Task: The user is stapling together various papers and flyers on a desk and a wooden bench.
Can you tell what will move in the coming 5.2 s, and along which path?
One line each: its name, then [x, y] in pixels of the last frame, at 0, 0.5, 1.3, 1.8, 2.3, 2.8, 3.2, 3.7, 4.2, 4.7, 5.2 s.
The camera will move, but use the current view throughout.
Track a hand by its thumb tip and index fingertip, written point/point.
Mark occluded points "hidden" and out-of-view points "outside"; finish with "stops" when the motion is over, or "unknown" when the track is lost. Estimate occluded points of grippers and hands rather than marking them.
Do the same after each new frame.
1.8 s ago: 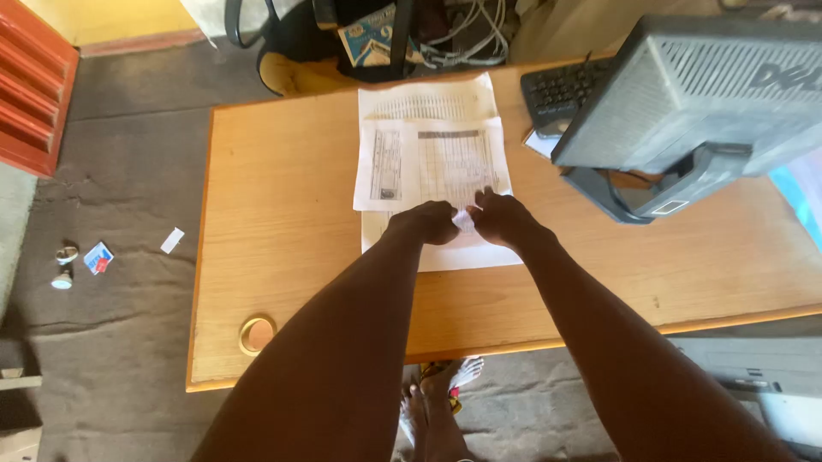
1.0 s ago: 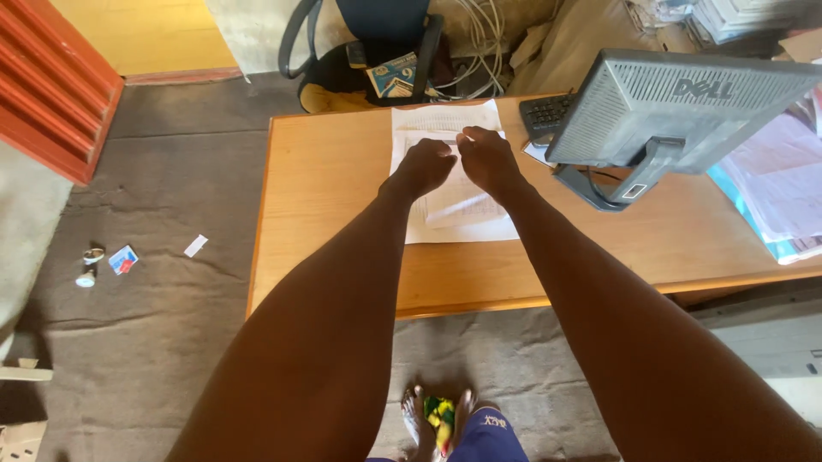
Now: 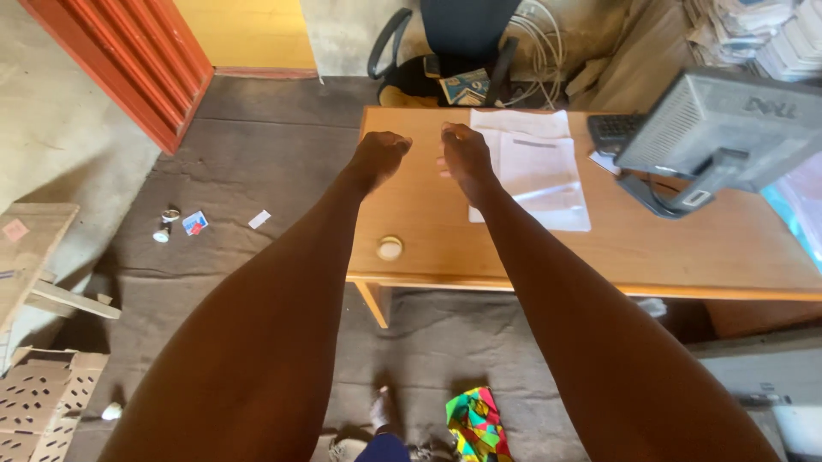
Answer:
left hand: [409, 140]/[409, 144] [356, 78]/[359, 84] [331, 37]/[343, 48] [305, 38]/[320, 47] [282, 14]/[297, 18] outside outside outside outside outside [463, 24]/[467, 30]
right hand: [444, 125]/[441, 129] [396, 76]/[399, 82] [347, 32]/[345, 37] [319, 19]/[328, 24] [283, 4]/[292, 6] outside outside outside outside outside [484, 25]/[492, 33]

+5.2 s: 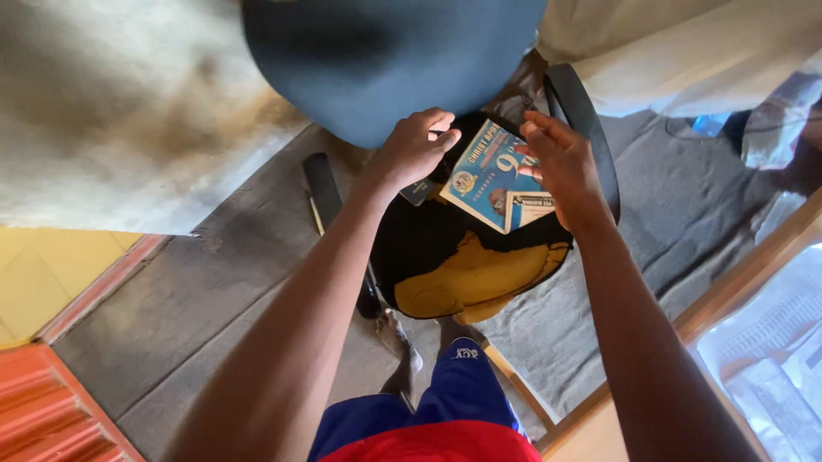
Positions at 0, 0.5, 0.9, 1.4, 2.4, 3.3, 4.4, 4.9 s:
blue folded church flyer: [501, 178] [501, 178] [515, 161] [498, 162] [479, 148] [429, 124] [356, 200] [348, 229]
left hand: [456, 130]/[450, 122] [521, 166]/[513, 155] [530, 183]/[524, 181] [528, 198]/[524, 189] [502, 171]/[490, 148] [407, 143]/[414, 128] [340, 342]/[337, 325] [321, 407]/[321, 390]
right hand: [528, 127]/[525, 116] [555, 163]/[556, 149] [544, 180]/[544, 169] [537, 189]/[536, 182] [522, 151]/[507, 132] [466, 147]/[471, 130] [392, 341]/[386, 334] [382, 411]/[380, 403]

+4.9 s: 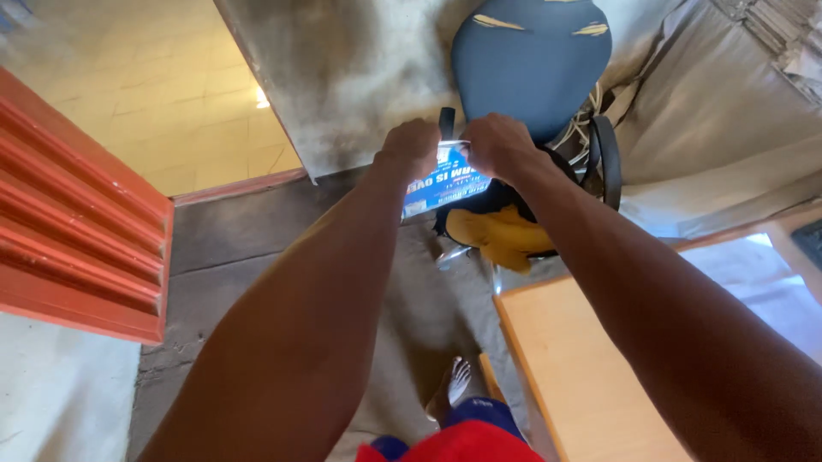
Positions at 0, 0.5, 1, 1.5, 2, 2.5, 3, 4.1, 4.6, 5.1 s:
blue folded church flyer: [444, 180] [421, 244] [484, 267] [645, 344] [723, 339] [724, 273] [645, 251] [654, 313] [664, 342] [689, 376]
left hand: [426, 156]/[429, 151] [406, 204]/[408, 198] [446, 230]/[445, 226] [562, 277]/[541, 274] [620, 278]/[594, 276] [677, 249]/[652, 221] [655, 271]/[639, 233] [620, 318]/[631, 295] [619, 365]/[604, 351] [623, 399]/[601, 382]
right hand: [468, 152]/[465, 157] [451, 211]/[443, 207] [493, 240]/[496, 239] [642, 300]/[632, 295] [713, 292]/[705, 289] [739, 246]/[736, 239] [661, 240]/[649, 233] [665, 291]/[681, 268] [662, 347]/[652, 349] [673, 374]/[674, 382]

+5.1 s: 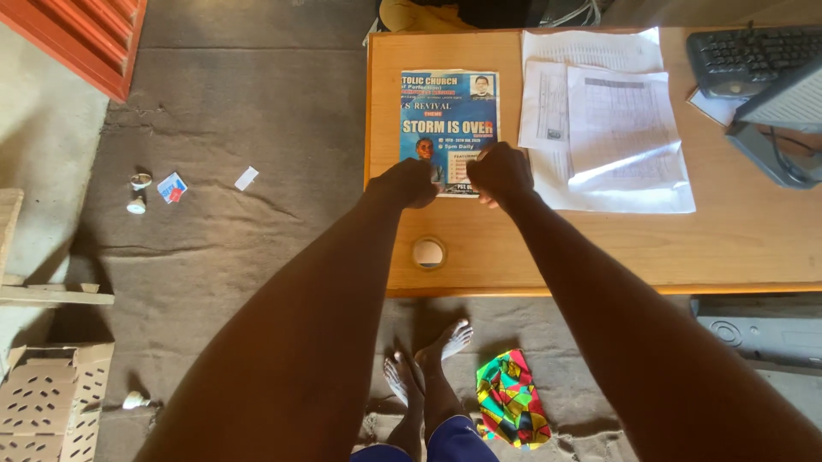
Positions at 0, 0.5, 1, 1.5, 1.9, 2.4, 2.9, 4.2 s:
blue folded church flyer: [448, 132] [447, 129] [433, 122] [435, 127] [451, 138] [478, 146] stops
left hand: [434, 186]/[429, 180] [419, 190]/[422, 164] [415, 167]/[420, 134] [419, 170]/[426, 131] [431, 182]/[439, 144] [444, 171]/[444, 134] [478, 133]/[458, 114] outside
right hand: [473, 166]/[476, 177] [475, 169]/[484, 161] [457, 145]/[466, 122] [447, 156]/[453, 132] [465, 170]/[472, 147] [477, 166]/[489, 142] [507, 101]/[494, 135] outside/[329, 15]

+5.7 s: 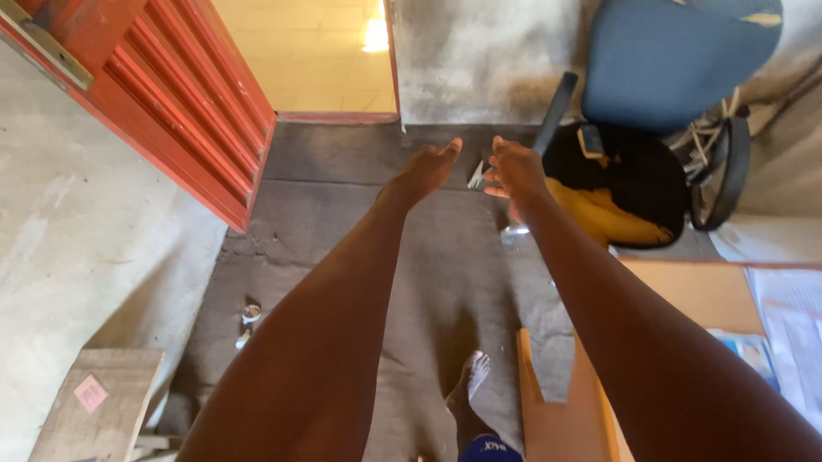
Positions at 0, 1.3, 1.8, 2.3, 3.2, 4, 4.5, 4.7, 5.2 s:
metal plier stapler: [477, 175] [477, 175] [477, 175] [477, 175] [477, 175] [504, 175] [509, 166] [503, 152] [494, 121]
left hand: [456, 138]/[445, 175] [461, 48]/[446, 72] [470, 50]/[458, 65] [481, 104]/[471, 117] [504, 166]/[496, 167] [507, 178]/[502, 191] [508, 170]/[505, 184] [501, 166]/[501, 171] [492, 145]/[493, 148]
right hand: [497, 140]/[496, 143] [490, 31]/[492, 38] [516, 45]/[517, 53] [512, 99]/[516, 108] [514, 166]/[524, 170] [505, 175]/[508, 187] [514, 169]/[511, 172] [508, 157]/[506, 162] [502, 126]/[500, 136]

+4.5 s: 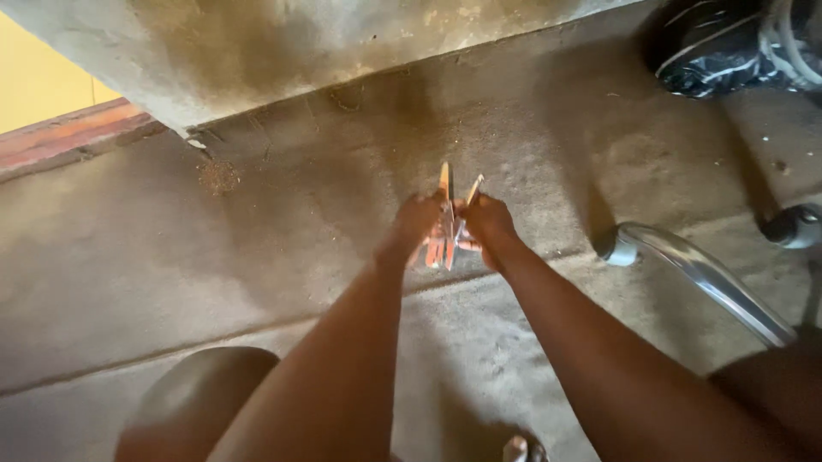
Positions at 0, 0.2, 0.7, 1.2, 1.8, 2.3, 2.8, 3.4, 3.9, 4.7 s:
metal plier stapler: [448, 222] [429, 228] [382, 297] outside hidden hidden hidden hidden hidden hidden
left hand: [442, 190]/[443, 211] [427, 211]/[431, 214] [395, 264]/[401, 263] [295, 293]/[299, 256] [154, 337]/[184, 296] unknown
right hand: [458, 206]/[453, 209] [442, 206]/[438, 213] [408, 222]/[410, 237] [302, 281]/[303, 302] [187, 222]/[215, 189] unknown

